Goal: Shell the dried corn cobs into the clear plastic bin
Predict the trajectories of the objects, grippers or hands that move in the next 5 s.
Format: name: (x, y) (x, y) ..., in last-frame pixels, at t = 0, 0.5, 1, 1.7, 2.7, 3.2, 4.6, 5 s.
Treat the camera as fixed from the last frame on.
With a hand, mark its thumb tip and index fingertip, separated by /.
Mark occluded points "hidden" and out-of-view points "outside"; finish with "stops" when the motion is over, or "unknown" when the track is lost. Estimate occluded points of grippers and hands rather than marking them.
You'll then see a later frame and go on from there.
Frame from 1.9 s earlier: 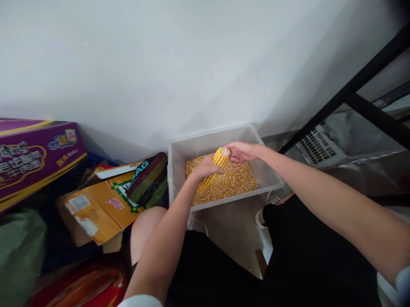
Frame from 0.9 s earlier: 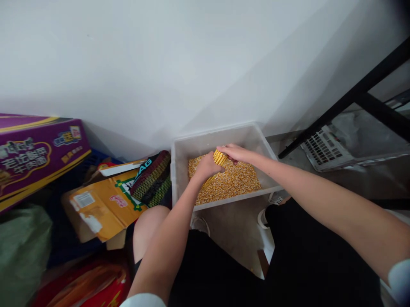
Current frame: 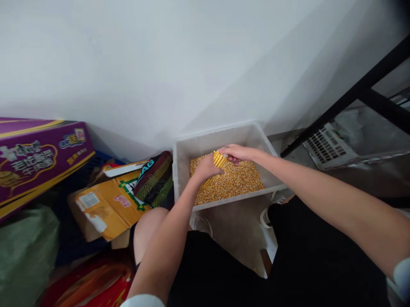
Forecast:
dried yellow corn cob: (213, 167) (214, 167) (213, 167) (215, 167) (220, 174) stops
left hand: (223, 172)/(220, 160) (220, 172)/(216, 160) (222, 171)/(216, 158) (226, 168)/(223, 164) (231, 170)/(233, 166) stops
right hand: (218, 152)/(224, 157) (218, 149)/(225, 157) (218, 150)/(222, 156) (225, 148)/(224, 150) (225, 149)/(225, 156) (224, 150)/(224, 157) (224, 155)/(220, 155) (228, 154)/(221, 149)

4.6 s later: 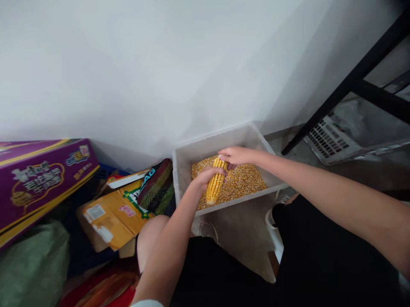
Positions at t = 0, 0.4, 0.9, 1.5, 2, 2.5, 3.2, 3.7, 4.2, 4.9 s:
dried yellow corn cob: (217, 180) (217, 179) (217, 181) (217, 180) (215, 180) (215, 180) (218, 179) (217, 177) (213, 173) (205, 167)
right hand: (220, 160)/(217, 159) (223, 159)/(218, 154) (221, 160)/(216, 160) (223, 160)/(217, 158) (223, 161)/(216, 160) (222, 161)/(216, 162) (221, 161)/(216, 159) (221, 166)/(216, 163) (227, 154)/(223, 151) (219, 148)/(220, 156)

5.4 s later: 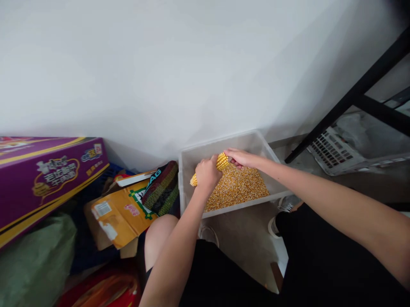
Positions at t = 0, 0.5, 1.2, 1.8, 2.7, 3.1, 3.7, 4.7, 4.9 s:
dried yellow corn cob: (211, 169) (210, 170) (210, 170) (212, 169) (219, 168) (223, 162) (216, 165) (210, 165) (208, 167)
left hand: (217, 170)/(217, 158) (218, 172)/(217, 162) (219, 174)/(216, 164) (220, 175)/(217, 164) (230, 176)/(224, 165) (235, 176)/(231, 163) (226, 176)/(222, 165) (219, 173)/(216, 161) (217, 172)/(215, 161)
right hand: (224, 152)/(226, 157) (222, 153)/(225, 159) (221, 154)/(222, 159) (221, 156)/(224, 160) (229, 153)/(231, 156) (238, 150)/(237, 153) (232, 150)/(230, 158) (225, 152)/(227, 156) (226, 150)/(226, 159)

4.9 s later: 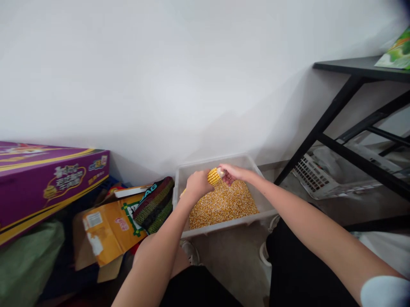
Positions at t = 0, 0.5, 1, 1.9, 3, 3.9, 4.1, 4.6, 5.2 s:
left hand: (211, 188)/(210, 177) (211, 186)/(211, 176) (208, 180)/(212, 170) (212, 188)/(207, 179) (209, 183)/(207, 178) stops
right hand: (220, 169)/(220, 176) (218, 169)/(218, 173) (217, 165)/(215, 168) (223, 172)/(218, 168) (225, 171)/(220, 167) (224, 166)/(224, 174) (226, 164)/(224, 170) (221, 167)/(222, 173) (225, 168)/(224, 174)

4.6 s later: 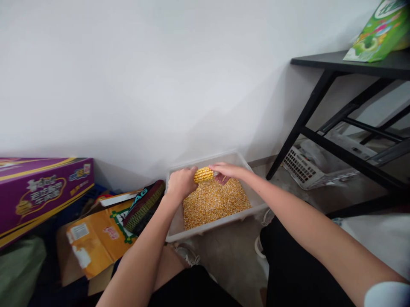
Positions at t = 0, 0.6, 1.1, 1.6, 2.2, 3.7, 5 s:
dried yellow corn cob: (196, 178) (196, 177) (198, 177) (197, 183) (195, 185) (195, 186) (194, 188)
left hand: (196, 182)/(196, 174) (195, 182)/(195, 176) (197, 183)/(197, 176) (200, 193)/(197, 185) (197, 194)/(195, 187) (198, 196)/(195, 188) (199, 197)/(196, 192)
right hand: (208, 167)/(210, 172) (212, 167)/(212, 174) (215, 164)/(214, 167) (208, 174)/(212, 178) (209, 175)/(211, 180) (209, 167)/(213, 175) (207, 175)/(210, 180)

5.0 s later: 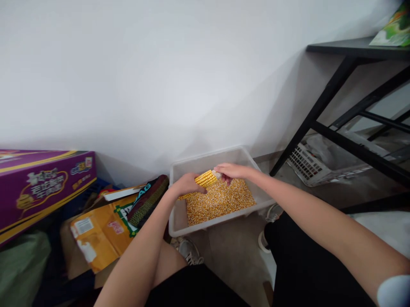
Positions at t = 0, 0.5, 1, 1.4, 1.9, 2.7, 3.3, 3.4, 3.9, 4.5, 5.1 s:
dried yellow corn cob: (200, 183) (200, 180) (198, 185) (197, 182) (198, 181) (199, 181) (202, 183) (202, 183) (204, 181) (204, 182) (204, 176)
left hand: (206, 192)/(202, 187) (208, 188)/(203, 182) (204, 193)/(200, 186) (203, 190)/(199, 184) (203, 188)/(202, 183) (209, 188)/(208, 184) (209, 192)/(210, 188) (209, 191)/(210, 188) (212, 189)/(214, 185) (212, 188)/(213, 185) (212, 182)/(212, 178)
right hand: (214, 170)/(216, 175) (215, 172)/(215, 169) (214, 173)/(213, 173) (213, 168)/(212, 170) (213, 174)/(212, 172) (214, 174)/(213, 172) (218, 177)/(217, 177) (219, 176)/(217, 176) (222, 176)/(219, 174) (220, 172)/(218, 172) (216, 167)/(215, 163)

